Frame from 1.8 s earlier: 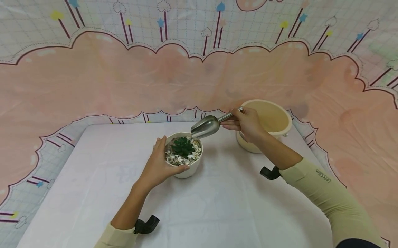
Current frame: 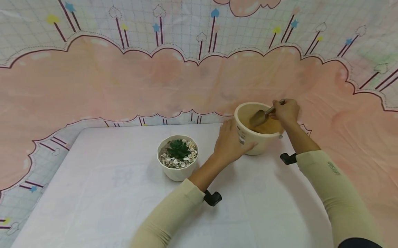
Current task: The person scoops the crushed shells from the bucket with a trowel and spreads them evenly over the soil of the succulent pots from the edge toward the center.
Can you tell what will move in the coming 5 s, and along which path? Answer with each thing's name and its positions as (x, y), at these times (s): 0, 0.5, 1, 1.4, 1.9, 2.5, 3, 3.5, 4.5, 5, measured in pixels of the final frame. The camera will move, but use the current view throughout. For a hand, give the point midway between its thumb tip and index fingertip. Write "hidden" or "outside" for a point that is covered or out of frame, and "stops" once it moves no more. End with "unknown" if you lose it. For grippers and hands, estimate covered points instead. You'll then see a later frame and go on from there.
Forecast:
metal scoop trowel: (262, 116) (259, 120) (258, 121) (256, 120) (258, 123) (261, 125) (264, 127) (262, 129) (256, 128) (255, 124)
right hand: (269, 103) (263, 107) (261, 107) (255, 109) (253, 114) (255, 114) (261, 114) (259, 118) (253, 117) (258, 112)

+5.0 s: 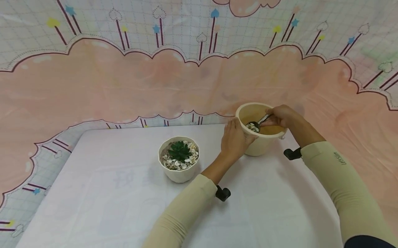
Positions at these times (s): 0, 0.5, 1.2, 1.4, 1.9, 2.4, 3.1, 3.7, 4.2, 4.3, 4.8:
metal scoop trowel: (256, 125) (257, 121) (260, 115) (262, 112) (268, 112) (269, 113) (268, 110) (262, 106) (268, 107) (268, 107) (241, 112)
left hand: (242, 126) (242, 126) (242, 126) (242, 126) (242, 126) (241, 126) (238, 123) (219, 127) (184, 134) (177, 137) (167, 150)
right hand: (259, 113) (265, 109) (274, 107) (276, 106) (282, 106) (282, 107) (281, 104) (276, 99) (282, 100) (282, 100) (256, 102)

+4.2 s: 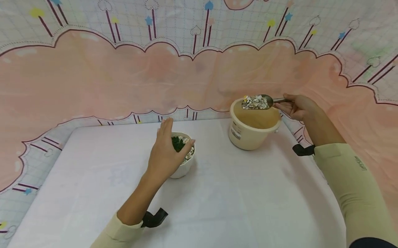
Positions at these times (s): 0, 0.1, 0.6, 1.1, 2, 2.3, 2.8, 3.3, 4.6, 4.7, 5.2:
metal scoop trowel: (262, 102) (262, 102) (236, 107) (214, 114) (200, 123) stops
left hand: (179, 129) (171, 133) (161, 146) (162, 154) (162, 153) (161, 153) stops
right hand: (276, 95) (275, 95) (250, 97) (227, 103) (213, 109) (211, 109) (209, 110) (209, 111) (208, 109) stops

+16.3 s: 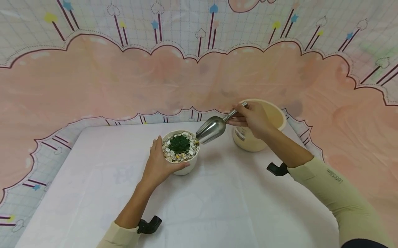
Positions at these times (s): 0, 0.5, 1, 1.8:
metal scoop trowel: (215, 127) (256, 106) (265, 116) (257, 124)
right hand: (229, 107) (275, 91) (273, 95) (251, 111)

